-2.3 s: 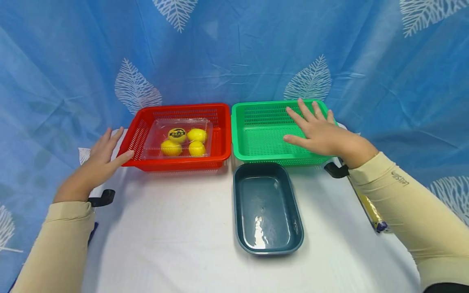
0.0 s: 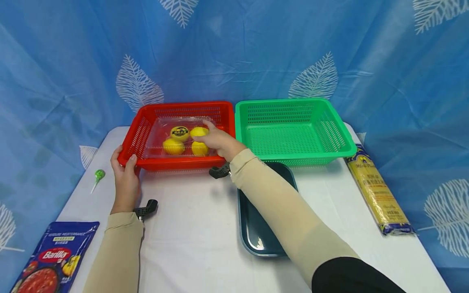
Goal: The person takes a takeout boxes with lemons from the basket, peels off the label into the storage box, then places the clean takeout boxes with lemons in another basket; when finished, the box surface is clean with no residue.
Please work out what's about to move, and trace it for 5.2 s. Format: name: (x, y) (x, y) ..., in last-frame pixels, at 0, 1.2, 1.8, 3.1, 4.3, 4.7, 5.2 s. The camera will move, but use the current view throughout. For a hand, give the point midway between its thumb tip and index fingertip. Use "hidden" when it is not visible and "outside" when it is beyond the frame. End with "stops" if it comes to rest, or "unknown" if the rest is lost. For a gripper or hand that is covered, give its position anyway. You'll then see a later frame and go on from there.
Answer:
clear plastic takeout box with lemons: (179, 138) (176, 130) (182, 129) (186, 200) (184, 204) stops
round black and yellow label sticker: (180, 132) (176, 122) (183, 119) (184, 189) (184, 197) stops
right hand: (199, 128) (202, 122) (214, 120) (219, 184) (213, 196) stops

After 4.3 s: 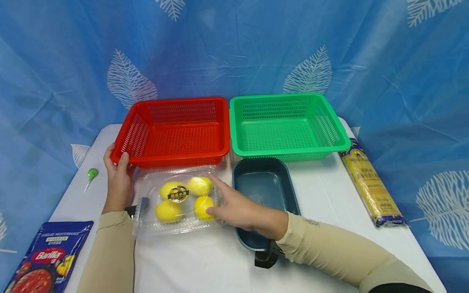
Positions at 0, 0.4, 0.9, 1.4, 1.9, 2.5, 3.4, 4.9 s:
left hand: (122, 148) (122, 148) (118, 150) (142, 182) (148, 195) (152, 191) stops
right hand: (207, 192) (206, 192) (205, 192) (205, 192) (205, 191) (206, 190) (209, 175) (177, 189)

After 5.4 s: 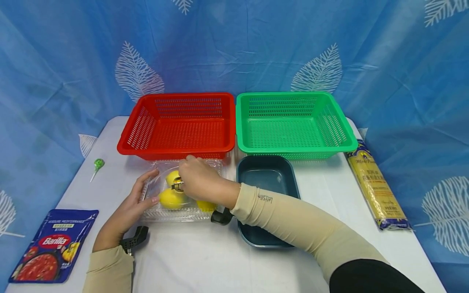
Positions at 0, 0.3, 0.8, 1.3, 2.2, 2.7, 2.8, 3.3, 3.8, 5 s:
round black and yellow label sticker: (179, 185) (178, 186) (196, 189) (255, 189) (263, 204) stops
right hand: (183, 183) (183, 183) (200, 187) (260, 184) (270, 187) (272, 176) (277, 171) (303, 158) (319, 152) (329, 151)

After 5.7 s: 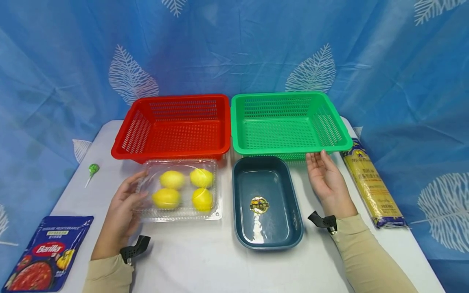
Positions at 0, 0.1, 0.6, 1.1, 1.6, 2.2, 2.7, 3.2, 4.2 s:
clear plastic takeout box with lemons: (180, 191) (179, 191) (170, 193) (174, 195) (197, 180) (243, 140) (285, 121) (287, 117) (288, 127)
left hand: (146, 181) (144, 181) (134, 183) (135, 178) (159, 154) (206, 114) (255, 95) (262, 98) (264, 117)

